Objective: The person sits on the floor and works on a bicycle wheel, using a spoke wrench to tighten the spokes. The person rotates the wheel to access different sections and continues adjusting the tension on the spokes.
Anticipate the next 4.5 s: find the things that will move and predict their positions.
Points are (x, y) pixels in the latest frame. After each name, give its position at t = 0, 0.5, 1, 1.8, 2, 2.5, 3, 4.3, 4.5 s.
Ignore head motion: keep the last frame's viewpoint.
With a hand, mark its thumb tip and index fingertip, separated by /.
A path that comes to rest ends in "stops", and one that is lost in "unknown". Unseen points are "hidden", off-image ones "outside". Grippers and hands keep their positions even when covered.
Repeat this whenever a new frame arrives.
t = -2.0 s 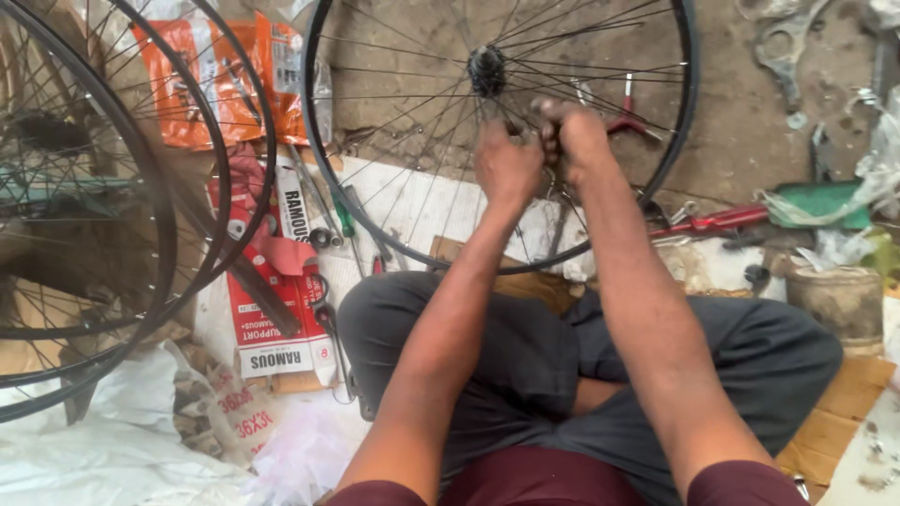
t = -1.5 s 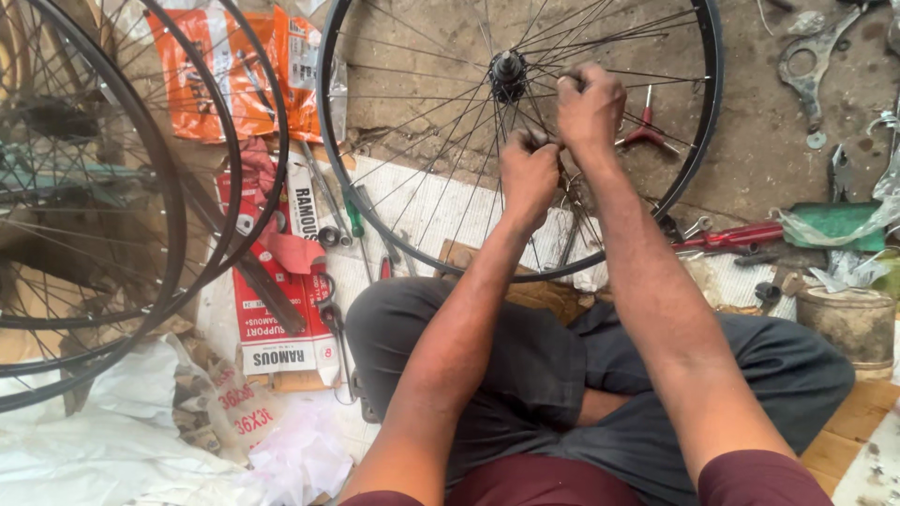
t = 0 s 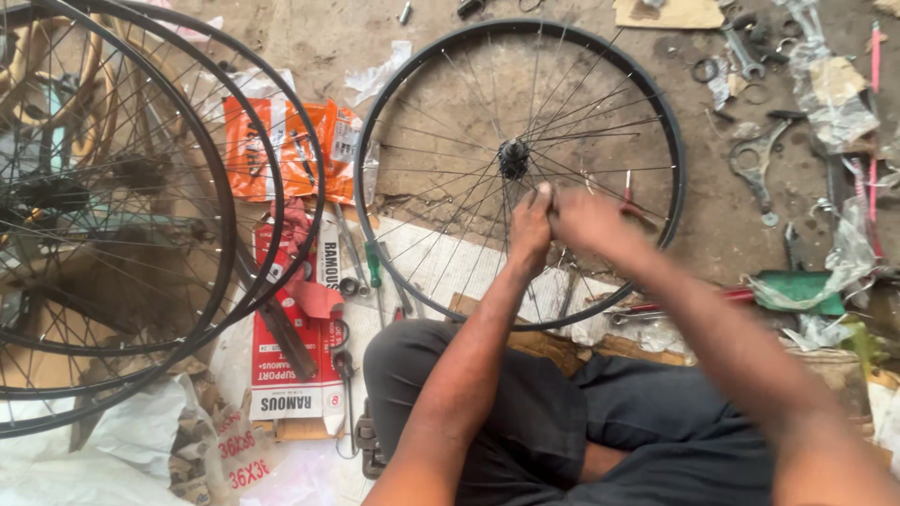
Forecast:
black spoked bicycle wheel: (517, 163) (512, 169) (528, 189) (523, 174) (525, 161) (528, 160) (521, 164) (515, 168) (514, 168)
left hand: (547, 182)/(557, 190) (560, 268)/(536, 255) (587, 286)/(580, 281) (596, 271)/(580, 271) (594, 269)/(578, 270) (593, 264)/(578, 266) (576, 270)/(572, 265) (590, 276)/(570, 278) (584, 277)/(566, 278)
right hand: (553, 214)/(561, 210) (667, 326)/(670, 319) (617, 316)/(619, 309) (590, 299)/(600, 298) (590, 301)/(600, 298) (591, 294)/(604, 292) (586, 299)/(598, 296) (586, 295)/(594, 290) (584, 295)/(592, 291)

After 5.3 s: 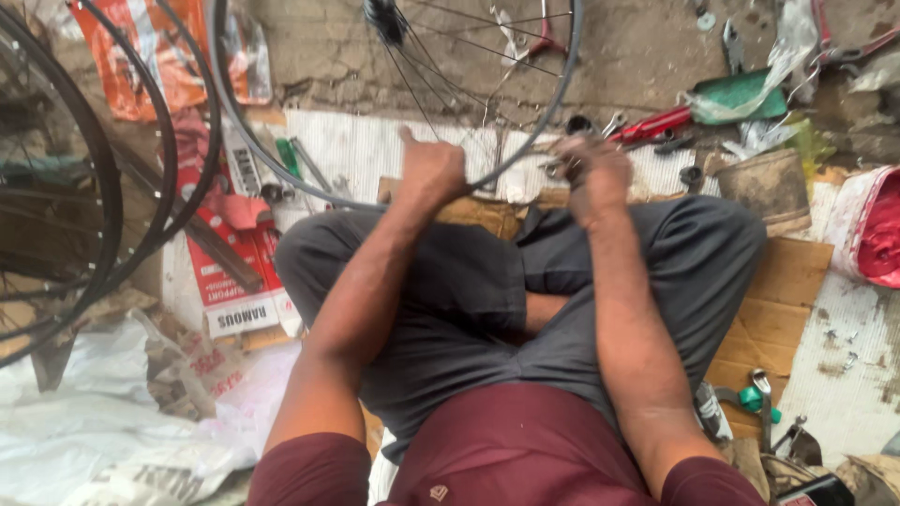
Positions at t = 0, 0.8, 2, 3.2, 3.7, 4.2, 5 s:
black spoked bicycle wheel: (391, 35) (391, 82) (394, 80) (390, 85) (390, 86) (393, 87) (389, 77)
left hand: (463, 173)/(451, 174) (477, 164)/(475, 159) (506, 132)/(504, 146) (508, 127)/(501, 145) (508, 127)/(504, 142) (510, 130)/(509, 143) (513, 134)/(502, 144)
right hand: (567, 151)/(566, 143) (551, 156)/(552, 143) (508, 161)/(514, 160) (510, 158)/(517, 157) (511, 154)/(520, 149) stops

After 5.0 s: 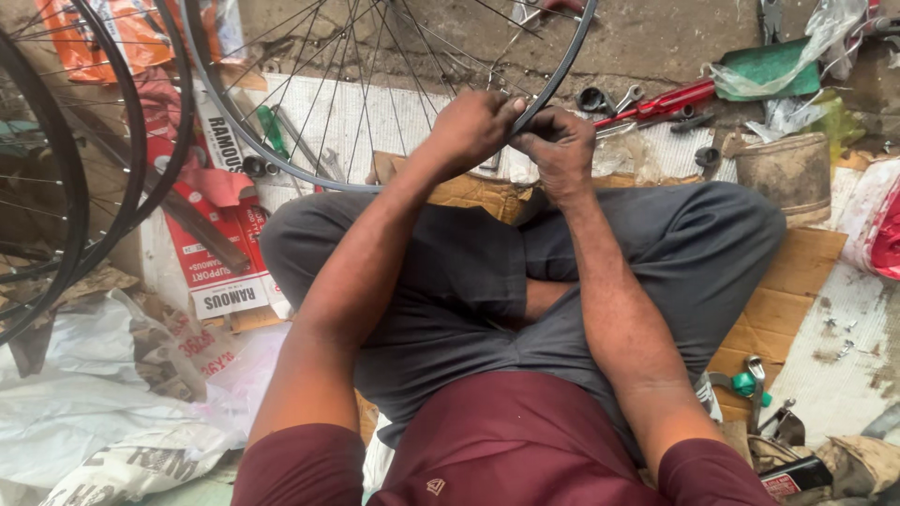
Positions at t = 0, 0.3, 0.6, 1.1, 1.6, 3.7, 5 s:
black spoked bicycle wheel: (382, 42) (385, 37) (385, 34) (389, 32) (428, 22) (351, 16) (478, 5)
left hand: (520, 110)/(507, 120) (522, 109)/(510, 121) (523, 106)/(511, 119) (518, 109)/(507, 127) (480, 159)/(466, 172) outside/(404, 5) (507, 134)/(498, 130)
right hand: (516, 136)/(523, 127) (518, 134)/(523, 124) (520, 133)/(524, 124) (521, 135)/(526, 126) (542, 168)/(539, 163) (820, 203)/(830, 204) (788, 385)/(793, 367)

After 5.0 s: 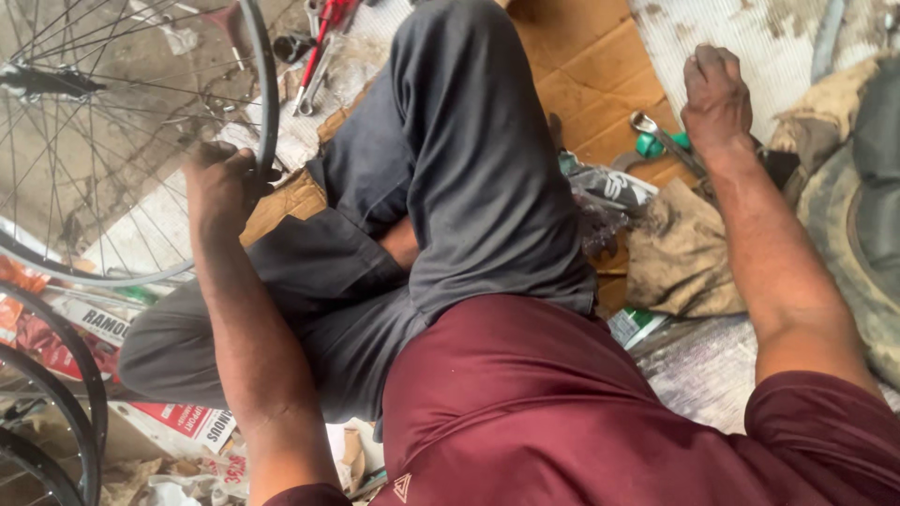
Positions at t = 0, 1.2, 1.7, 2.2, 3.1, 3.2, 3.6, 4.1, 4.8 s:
black spoked bicycle wheel: (77, 91) (112, 140) (153, 157) (158, 167) (147, 161) (142, 163) (124, 145) (111, 134) (113, 135)
left hand: (246, 148)/(240, 150) (252, 135)/(250, 141) (268, 127)/(259, 134) (256, 118)/(243, 126) (241, 116)/(223, 127) (232, 128)/(207, 122) (264, 131)/(263, 137) (273, 117)/(278, 145) (267, 126)/(282, 140)
right hand: (701, 91)/(691, 71) outside (294, 128)/(290, 117) (303, 148)/(299, 137) (290, 138)/(292, 122) (291, 141)/(292, 124) (284, 141)/(285, 125) (285, 146)/(276, 126) (292, 143)/(279, 125)

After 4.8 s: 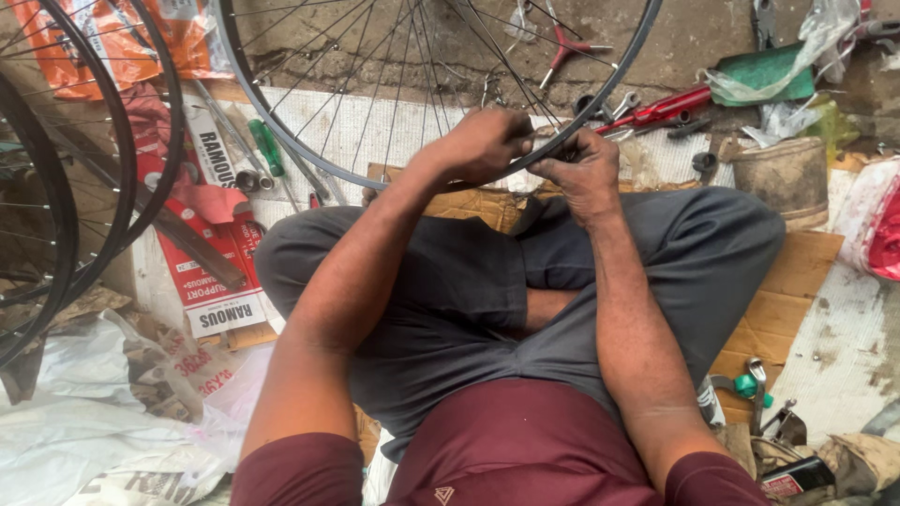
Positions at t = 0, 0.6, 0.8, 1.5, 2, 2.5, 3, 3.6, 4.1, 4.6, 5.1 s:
black spoked bicycle wheel: (433, 42) (392, 47) (386, 50) (389, 49) (385, 59) (391, 65) (396, 71) (400, 61) (405, 51) (401, 36) (403, 37)
left hand: (533, 140)/(520, 152) (476, 127)/(474, 123) (466, 144)/(461, 145) (440, 108)/(440, 102) (490, 107)/(485, 108) (510, 118)/(507, 131) (524, 122)/(520, 132) (524, 122)/(524, 129) (531, 114)/(514, 129) (527, 117)/(511, 127) (529, 115)/(520, 118)
right hand: (534, 164)/(542, 147) (572, 127)/(569, 116) (568, 116)/(565, 106) (566, 112)/(561, 103) (557, 114)/(554, 108) (528, 160)/(530, 150) (523, 149)/(530, 145) (522, 145)/(528, 138) (526, 143)/(532, 136) stops

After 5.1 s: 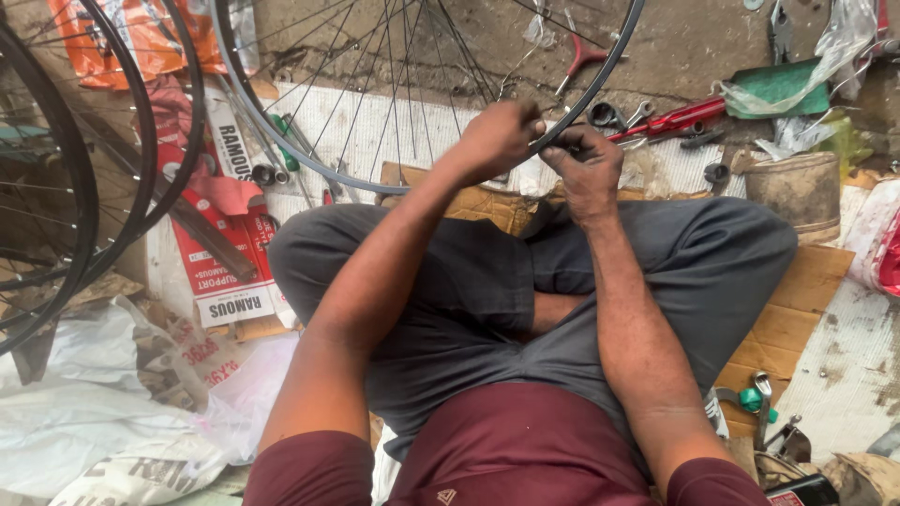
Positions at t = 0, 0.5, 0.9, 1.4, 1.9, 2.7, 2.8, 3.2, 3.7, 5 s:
black spoked bicycle wheel: (422, 39) (415, 43) (471, 7) outside outside outside outside (464, 6) (467, 4) (458, 9)
left hand: (545, 121)/(536, 123) (545, 122)/(523, 138) (516, 179)/(496, 188) (508, 177)/(500, 186) (514, 183)/(487, 194) (495, 52)/(475, 32) (489, 44)/(467, 37) (469, 48)/(467, 47) (471, 49)/(465, 44) (483, 50)/(480, 43)
right hand: (545, 153)/(550, 142) (540, 154)/(543, 145) (538, 218)/(537, 209) (705, 113)/(709, 101) (703, 95)/(703, 83) outside (558, 53)/(570, 41) (489, 51)/(524, 34) outside (532, 67)/(544, 54)

